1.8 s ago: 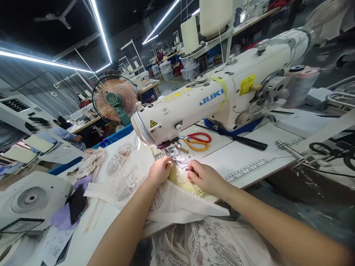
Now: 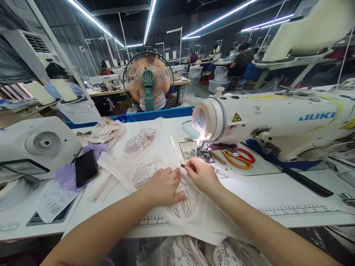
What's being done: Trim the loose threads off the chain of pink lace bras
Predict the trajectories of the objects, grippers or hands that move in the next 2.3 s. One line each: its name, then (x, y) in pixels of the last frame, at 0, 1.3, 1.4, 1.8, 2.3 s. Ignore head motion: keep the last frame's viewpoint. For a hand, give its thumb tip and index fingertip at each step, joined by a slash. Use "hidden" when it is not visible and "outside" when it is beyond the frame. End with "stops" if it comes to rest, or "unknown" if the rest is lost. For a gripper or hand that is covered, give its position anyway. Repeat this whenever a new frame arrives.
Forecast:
right hand: (187, 167)/(189, 170) (192, 172)/(194, 176) stops

